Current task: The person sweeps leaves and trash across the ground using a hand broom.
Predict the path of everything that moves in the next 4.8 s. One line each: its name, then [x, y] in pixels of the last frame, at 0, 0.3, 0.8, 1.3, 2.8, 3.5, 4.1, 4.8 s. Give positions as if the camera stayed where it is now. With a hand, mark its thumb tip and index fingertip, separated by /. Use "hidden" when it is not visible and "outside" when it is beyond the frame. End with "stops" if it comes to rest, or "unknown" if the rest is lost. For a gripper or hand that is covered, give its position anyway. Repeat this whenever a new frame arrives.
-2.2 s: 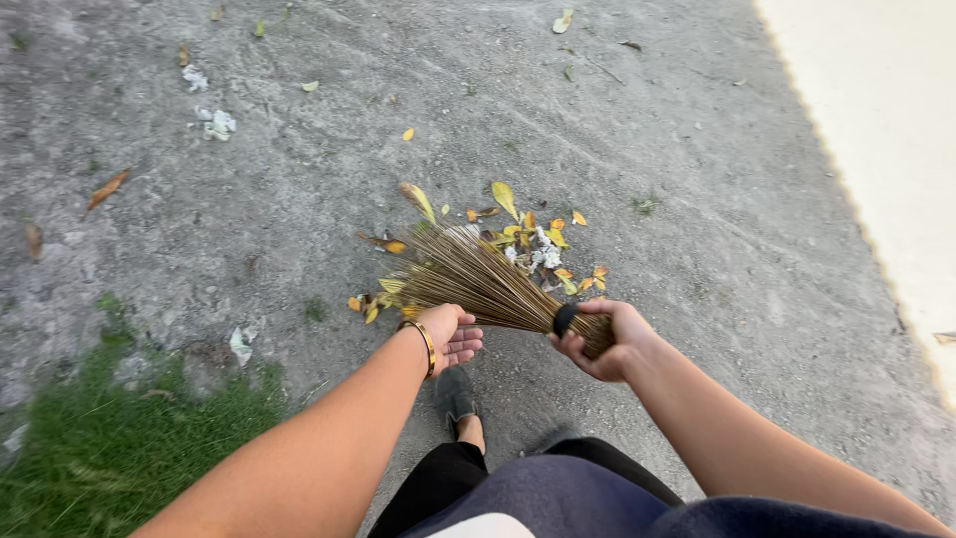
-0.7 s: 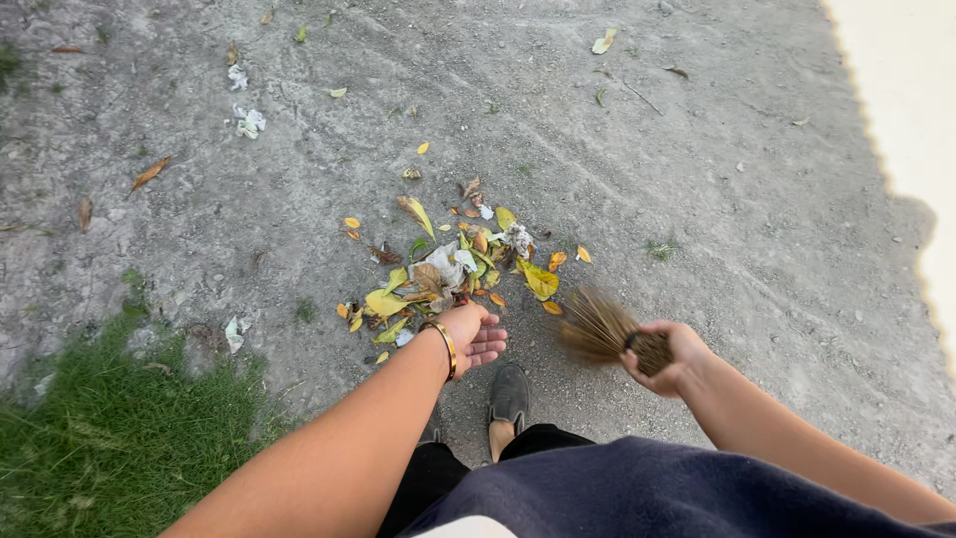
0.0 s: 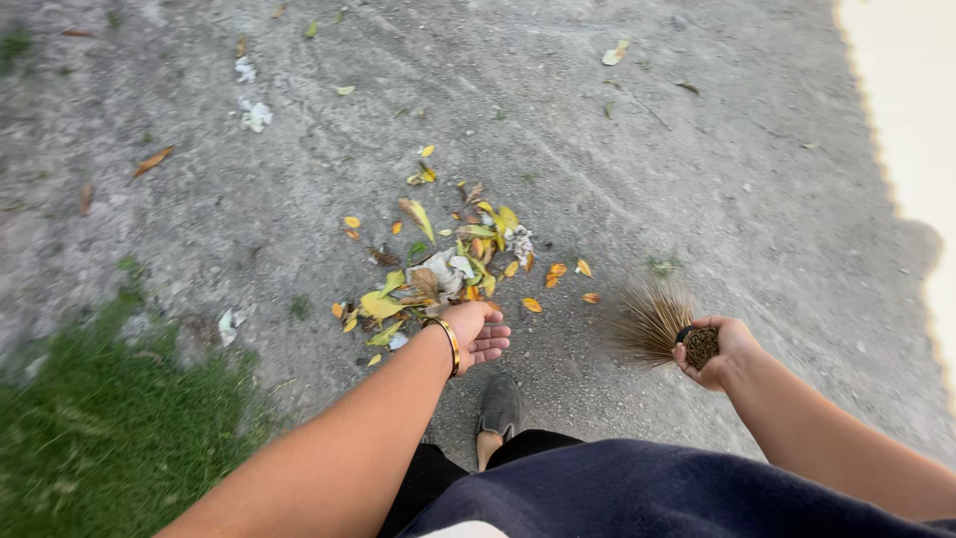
stick hand broom: [672, 335] [590, 257] [603, 304] [511, 277] [515, 346] [506, 269] [483, 209] [400, 371]
pile of yellow leaves: [441, 272] [442, 268] [432, 275] [416, 333] [469, 248] [471, 225] [461, 224] [403, 244]
crumpled white plastic bag: [442, 272] [442, 272] [442, 272] [442, 272] [442, 272] [442, 272] [406, 201] [386, 217]
shredded white paper wad: [520, 242] [517, 236] [499, 221] stops
left hand: [491, 312]/[498, 319] [461, 317]/[471, 323] [440, 307]/[452, 312] [401, 422]/[414, 421] [474, 381]/[484, 372] [468, 367]/[477, 359] [458, 386]/[465, 377] [355, 469]/[366, 455]
right hand: [696, 322]/[689, 336] [621, 252]/[619, 265] [615, 275]/[616, 288] [547, 277]/[539, 288] [515, 309]/[522, 322] [524, 244]/[527, 248] [488, 212]/[492, 209] [394, 317]/[408, 325]

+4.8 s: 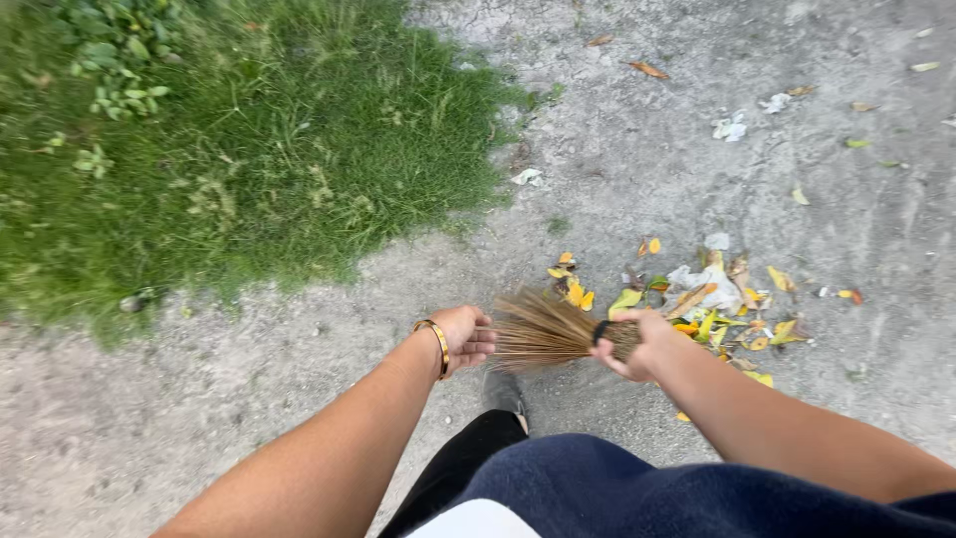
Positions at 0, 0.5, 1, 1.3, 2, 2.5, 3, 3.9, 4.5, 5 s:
stick hand broom: [565, 333] [538, 299] [561, 275] [622, 257] [643, 217] [615, 172] [559, 78] [558, 33] outside [524, 1]
pile of yellow leaves: [699, 306] [668, 276] [673, 291] [692, 296] [709, 329] stops
white paper scrap: [526, 176] [526, 176] [526, 176] [526, 176] [526, 176] [526, 176] [525, 155] hidden hidden hidden
left hand: [482, 317]/[492, 323] [494, 272]/[502, 280] [433, 292]/[443, 297] [487, 270]/[498, 277] [494, 204]/[503, 213] [542, 124]/[549, 135] [483, 77]/[489, 88] [445, 45]/[454, 53] [442, 29]/[452, 37] [454, 3]/[465, 13]
right hand: [617, 316]/[609, 331] [572, 296]/[569, 314] [605, 256]/[593, 285] [653, 257]/[648, 274] [689, 206]/[670, 235] [670, 157]/[654, 183] [585, 78]/[582, 92] [571, 21]/[568, 42] outside/[527, 4] outside

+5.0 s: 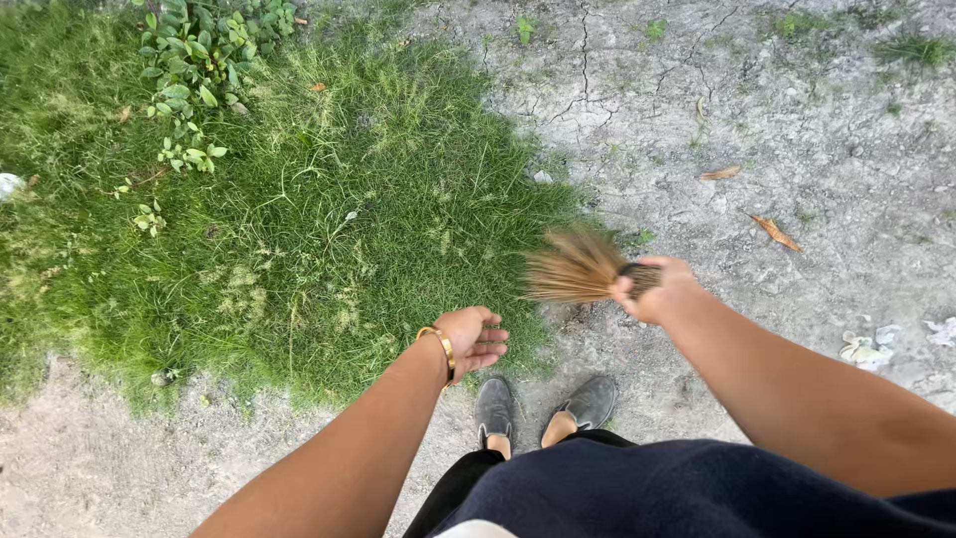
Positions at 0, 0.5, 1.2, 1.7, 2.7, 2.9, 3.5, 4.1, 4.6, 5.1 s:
stick hand broom: [595, 271] [671, 247] [688, 219] [595, 174] [704, 168] [864, 209] [804, 126] [836, 13] outside outside
left hand: [486, 315]/[500, 322] [569, 272]/[576, 280] [543, 174]/[553, 185] [466, 149]/[476, 159] [614, 115]/[618, 128] [678, 103]/[679, 117] [731, 46]/[731, 62] outside outside outside
right hand: [648, 265]/[641, 271] [729, 259]/[705, 270] [700, 227]/[699, 242] [656, 176]/[644, 187] [770, 175]/[743, 188] [909, 209]/[883, 226] [885, 133]/[847, 156] [887, 10]/[855, 39] outside/[858, 12] outside

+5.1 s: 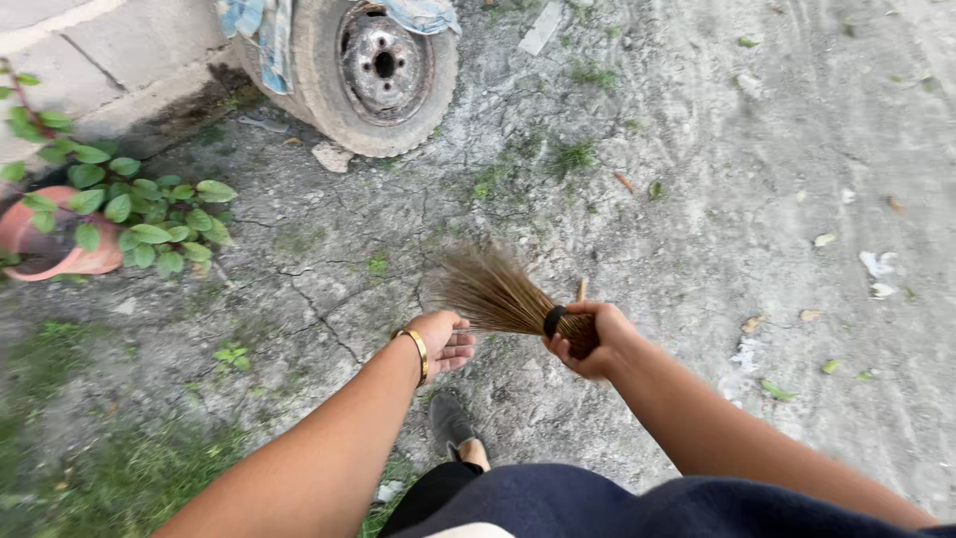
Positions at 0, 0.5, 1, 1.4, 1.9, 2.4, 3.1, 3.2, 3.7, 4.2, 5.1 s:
stick hand broom: [520, 303] [606, 311] [695, 426] [797, 442] outside outside outside outside outside outside outside
white paper scrap: outside outside outside outside outside outside outside outside outside outside [756, 505]
left hand: [458, 320]/[466, 326] [384, 373]/[392, 377] [582, 354]/[585, 360] [753, 401]/[740, 404] outside outside outside outside outside outside outside
right hand: [568, 307]/[552, 330] [620, 314]/[620, 325] [745, 425]/[723, 439] [892, 495]/[840, 489] outside outside outside outside outside outside outside

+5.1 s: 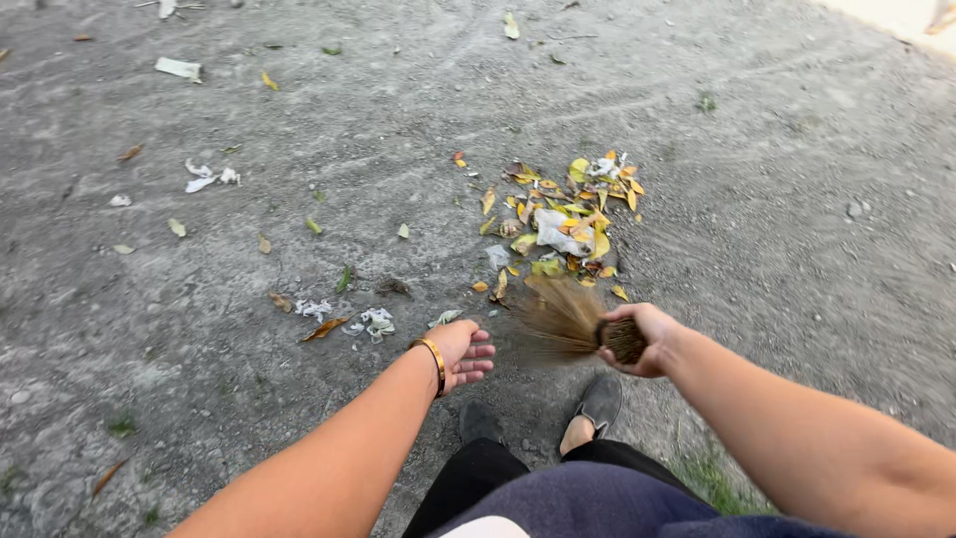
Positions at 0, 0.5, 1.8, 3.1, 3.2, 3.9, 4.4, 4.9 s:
stick hand broom: [578, 324] [659, 304] [813, 284] [604, 222] [588, 214] [739, 183] [722, 156] [763, 152]
pile of yellow leaves: [565, 221] [609, 205] [622, 181] [566, 158] [567, 153] [586, 159] [616, 125] [631, 116]
left hand: [476, 328]/[486, 338] [587, 299]/[592, 310] [611, 235]/[616, 249] [527, 231]/[537, 240] [528, 236]/[539, 244] [544, 228]/[552, 239] [619, 169]/[625, 180] [633, 150]/[638, 162]
right hand: [608, 317]/[610, 336] [755, 305]/[731, 327] [848, 269]/[846, 287] [637, 203]/[644, 217] [640, 196]/[639, 211] [749, 157]/[746, 164] [811, 138]/[792, 164] [778, 132]/[784, 142]

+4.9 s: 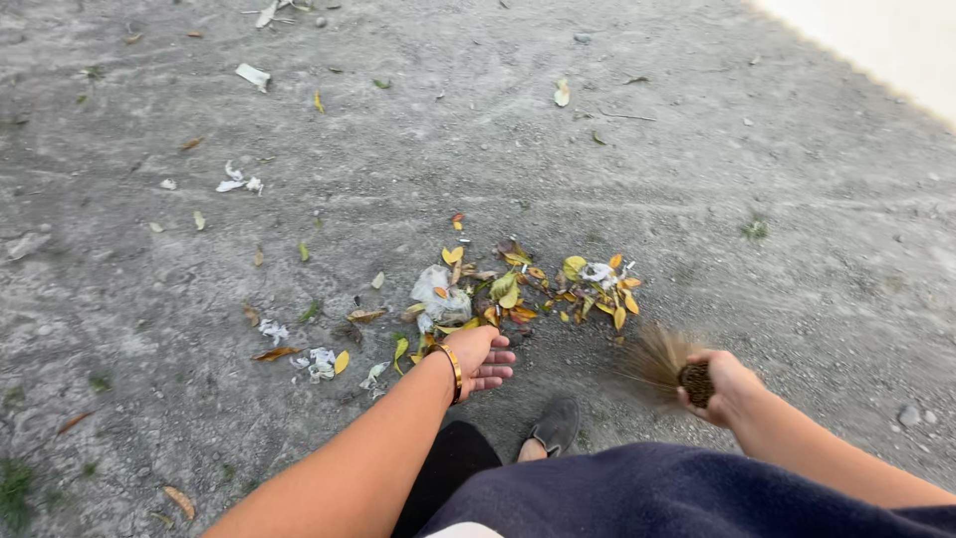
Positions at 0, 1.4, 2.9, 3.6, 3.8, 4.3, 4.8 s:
stick hand broom: [671, 372] [634, 263] [658, 203] [649, 219] [566, 231] [583, 184] [470, 230]
pile of yellow leaves: [511, 293] [473, 247] [474, 265] [474, 265] [471, 269] [457, 258] [450, 256]
shredded white paper wad: [600, 273] [501, 227] [495, 217] stops
left hand: [495, 335]/[505, 345] [508, 246]/[516, 256] [532, 225]/[541, 232] [500, 230]/[510, 235] [481, 242]/[492, 248] [477, 220]/[488, 224] [439, 244]/[451, 249]
right hand: [692, 358]/[701, 370] [728, 268]/[714, 292] [680, 188]/[686, 198] [663, 192]/[672, 204] [593, 204]/[599, 215] [626, 166]/[622, 189] [496, 208]/[501, 226]

